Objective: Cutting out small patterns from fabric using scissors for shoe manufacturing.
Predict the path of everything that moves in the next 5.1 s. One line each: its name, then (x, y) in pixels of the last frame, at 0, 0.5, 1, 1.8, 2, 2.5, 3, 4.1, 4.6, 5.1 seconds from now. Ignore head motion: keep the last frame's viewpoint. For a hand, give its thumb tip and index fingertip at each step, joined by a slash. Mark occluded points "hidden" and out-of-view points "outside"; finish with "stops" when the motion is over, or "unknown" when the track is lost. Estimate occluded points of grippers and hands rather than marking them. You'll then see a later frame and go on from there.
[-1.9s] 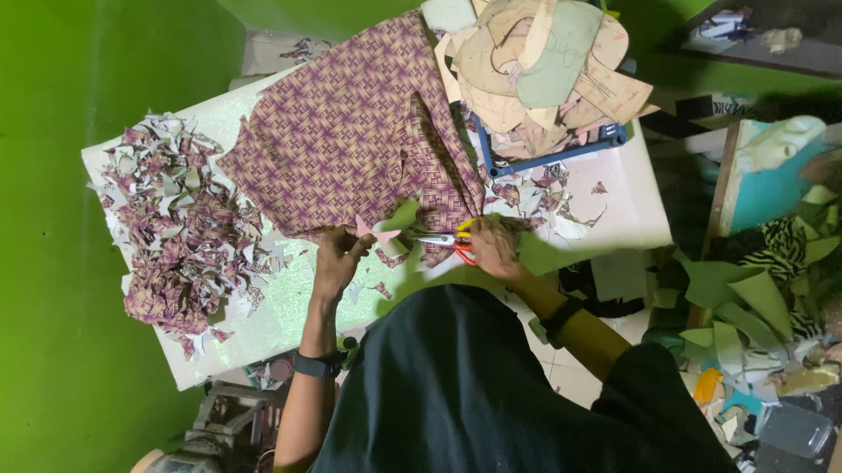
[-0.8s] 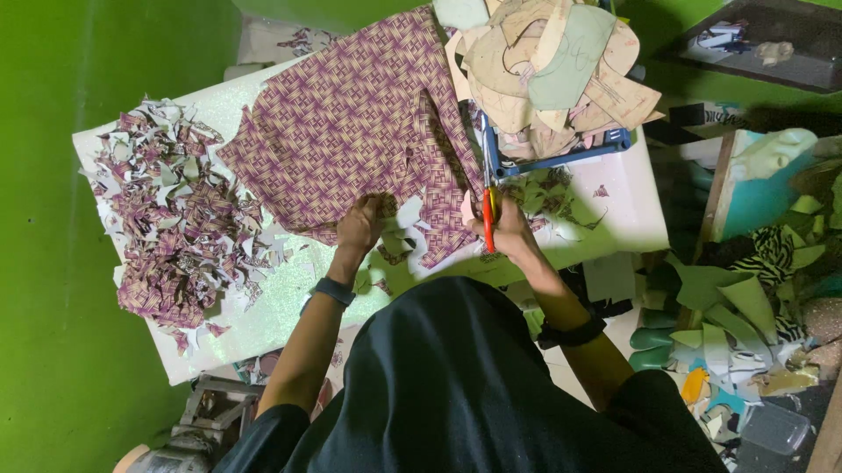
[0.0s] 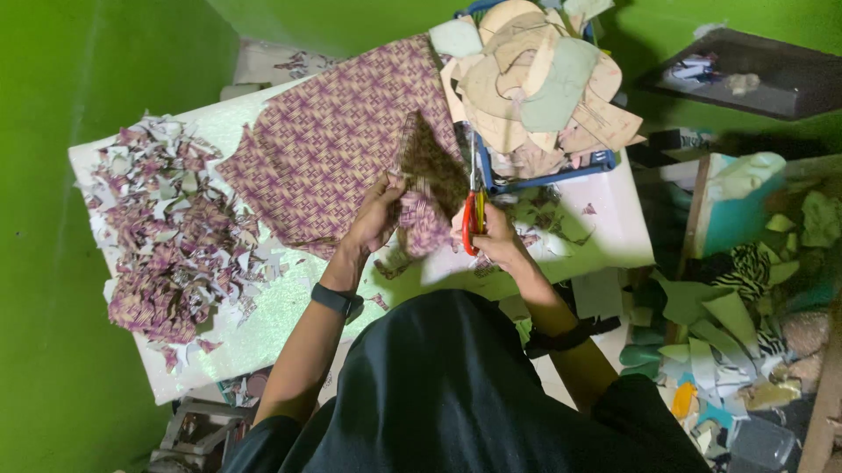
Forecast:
scissors with red and yellow handles: (474, 194) (466, 151) (474, 139) (482, 216) (478, 205) (492, 142) (526, 219) (558, 125) (571, 76) (542, 107)
purple and cream patterned fabric: (355, 155) (341, 149) (332, 159) (345, 171) (341, 175) (344, 170) (356, 173) (368, 184) (356, 167) (352, 158)
small pink pattern template: (458, 223) (443, 182) (444, 162) hidden hidden hidden hidden hidden hidden hidden
left hand: (401, 184)/(406, 179) (395, 193)/(385, 196) (400, 216)/(403, 212) (385, 175)/(403, 199) (389, 182)/(391, 181) (335, 199)/(366, 210) (343, 173)/(392, 215) (250, 199)/(270, 176) (298, 197)/(336, 169) (310, 176)/(328, 159)
right hand: (458, 236)/(462, 213) (437, 195)/(451, 176) (435, 176)/(454, 167) (465, 258)/(473, 242) (461, 244)/(460, 233) (457, 176)/(471, 164) (488, 248)/(503, 228) (514, 150)/(528, 138) (514, 92)/(527, 88) (519, 127)/(530, 118)

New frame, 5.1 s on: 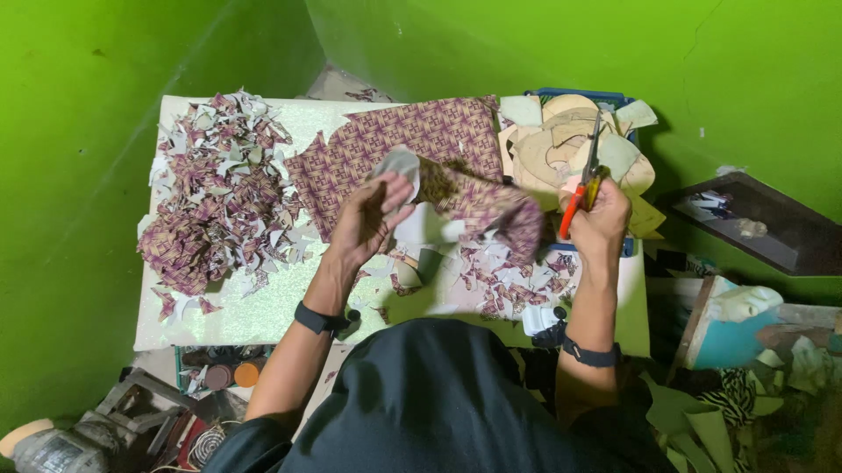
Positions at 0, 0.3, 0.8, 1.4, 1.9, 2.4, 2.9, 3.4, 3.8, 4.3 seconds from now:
scissors with red and yellow handles: (585, 183) (542, 201) (495, 230) (499, 220) (479, 192) (470, 178) (460, 181) (470, 189) (470, 179) (488, 170)
purple and cream patterned fabric: (414, 177) (414, 171) (405, 170) (414, 176) (413, 164) (415, 164) (409, 165) (411, 160) stops
small pink pattern template: hidden hidden hidden (490, 233) (462, 203) (452, 194) (440, 195) (423, 170) (411, 172) (415, 176)
left hand: (375, 180)/(394, 172) (412, 216)/(413, 217) (433, 208)/(432, 212) (409, 190)/(420, 190) (439, 214)/(441, 193) (445, 229)/(437, 191) (433, 208)/(431, 201) (412, 171)/(410, 178) (401, 179)/(403, 185) (404, 185)/(407, 189)
right hand: (561, 194)/(573, 189) (527, 218)/(534, 210) (484, 250)/(489, 240) (493, 242)/(495, 229) (475, 223)/(479, 207) (456, 204)/(467, 196) (455, 208)/(465, 202) (449, 208)/(462, 212) (450, 196)/(457, 210) (445, 187)/(468, 185)

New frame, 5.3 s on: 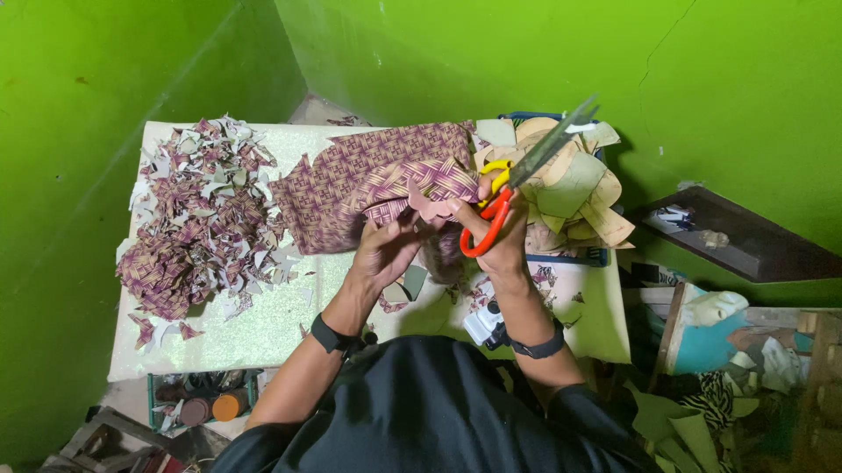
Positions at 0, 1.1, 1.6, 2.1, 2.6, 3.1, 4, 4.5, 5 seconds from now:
scissors with red and yellow handles: (509, 185) (499, 183) (494, 188) (494, 186) (507, 188) (503, 194) (468, 242) (436, 247) (451, 201)
purple and cream patterned fabric: (392, 187) (392, 187) (391, 190) (391, 189) (393, 188) (394, 188) (387, 168) stops
small pink pattern template: (426, 205) (425, 200) (421, 203) (419, 205) (422, 207) (421, 207) (395, 152) (382, 157) (388, 163)
left hand: (399, 222)/(406, 203) (402, 200)/(413, 193) (416, 209)/(420, 211) (417, 206)/(415, 211) (424, 215)/(417, 225) (418, 208)/(426, 209) (403, 158)/(407, 179) (386, 166)/(394, 180) (390, 173)/(396, 180)
right hand: (451, 203)/(484, 194) (447, 202)/(477, 195) (445, 207)/(473, 198) (446, 213)/(474, 201) (453, 208)/(482, 201) (454, 205)/(483, 200) (467, 263)/(448, 260) (438, 259)/(420, 274) (458, 201)/(443, 198)

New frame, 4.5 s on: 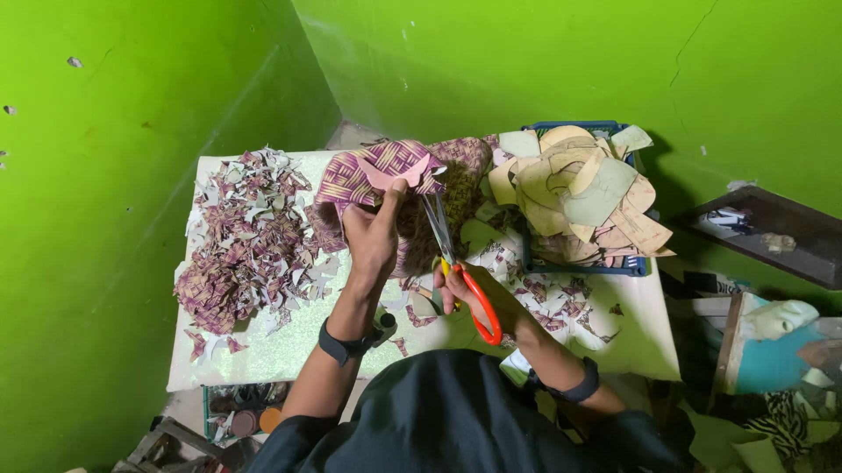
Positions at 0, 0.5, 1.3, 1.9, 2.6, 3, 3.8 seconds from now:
scissors with red and yellow handles: (450, 261) (466, 216) (514, 218) (445, 260) (442, 245) stops
small pink pattern template: (395, 177) (399, 183) (404, 192) (396, 182) (405, 193) (398, 189) (405, 193)
left hand: (399, 185)/(407, 199) (400, 193)/(407, 199) (408, 198)/(416, 216) (400, 191)/(409, 227) (411, 200)/(425, 233) (403, 196)/(419, 228) (412, 201)/(431, 222)
right hand: (451, 274)/(436, 288) (471, 216)/(459, 213) (495, 231)/(509, 229) (448, 277)/(437, 291) (441, 256)/(444, 275) (441, 258)/(447, 277) (442, 255)/(433, 266)

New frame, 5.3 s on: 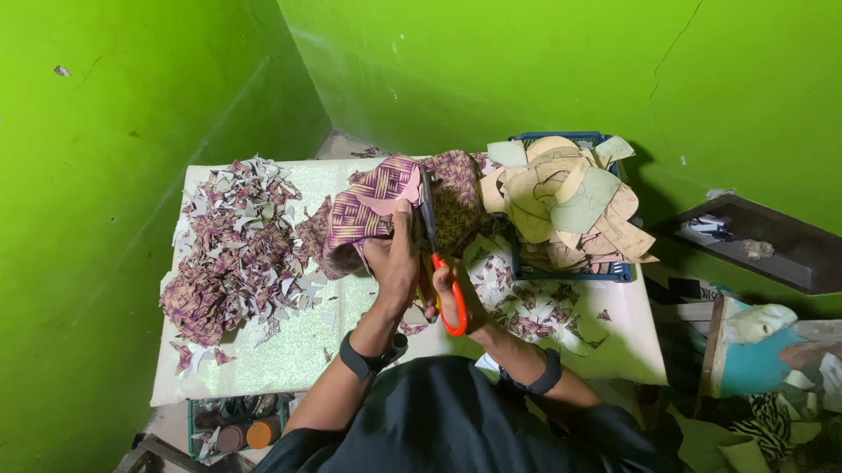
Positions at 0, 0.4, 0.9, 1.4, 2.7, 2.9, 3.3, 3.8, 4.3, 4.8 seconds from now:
scissors with red and yellow handles: (434, 252) (432, 250) (440, 248) (450, 276) (415, 355) (414, 371) (413, 366) (411, 369) (415, 362) (416, 357)
purple and cream patterned fabric: (384, 204) (381, 202) (383, 205) (379, 210) (320, 261) (304, 257) (313, 258) (315, 261) (316, 262) (319, 267)
small pink pattern template: (395, 200) (391, 198) (397, 200) (383, 220) (329, 284) (319, 268) (333, 275) (322, 283) (321, 285) (329, 308)
left hand: (402, 207)/(419, 234) (396, 205)/(413, 221) (403, 206)/(420, 230) (381, 227)/(388, 237) (327, 297)/(306, 311) (321, 280)/(301, 303) (330, 282)/(294, 309) (317, 294)/(315, 290) (316, 294)/(305, 295) (321, 317)/(299, 310)
right hand: (440, 276)/(436, 290) (430, 275)/(436, 291) (447, 273)/(439, 283) (457, 297)/(451, 310) (435, 406)/(418, 389) (440, 404)/(422, 410) (439, 409)/(423, 413) (422, 385)/(431, 401) (431, 392)/(435, 395) (437, 399)/(445, 376)

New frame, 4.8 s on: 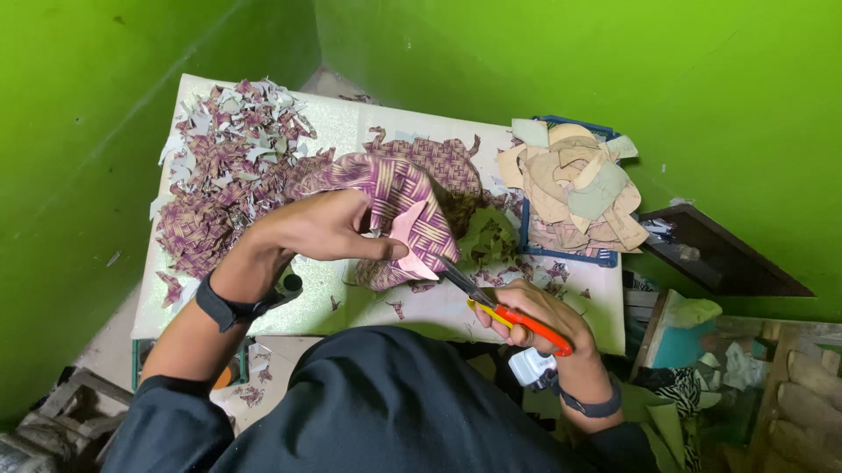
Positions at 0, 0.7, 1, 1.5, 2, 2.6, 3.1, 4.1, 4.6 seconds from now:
scissors with red and yellow handles: (484, 301) (478, 294) (478, 291) (486, 293) (475, 291) (475, 283) (468, 279) (454, 271) (454, 271)
small pink pattern template: (405, 243) (408, 238) (407, 237) (407, 236) (412, 251) (424, 242) (429, 239) (431, 232) (437, 238)
left hand: (400, 250)/(370, 241) (403, 248)/(384, 242) (405, 247)/(390, 239) (402, 246)/(383, 238) (408, 262)/(396, 252) (419, 255)/(389, 251) (430, 252)/(430, 240) (433, 247)/(409, 270) (438, 251)/(424, 270)
right hand: (526, 336)/(496, 323) (500, 337)/(483, 310) (513, 331)/(486, 305) (507, 336)/(500, 309) (507, 342)/(492, 306) (506, 329)/(481, 310) (487, 323)/(475, 304) (467, 319)/(453, 306) (472, 319)/(452, 312)

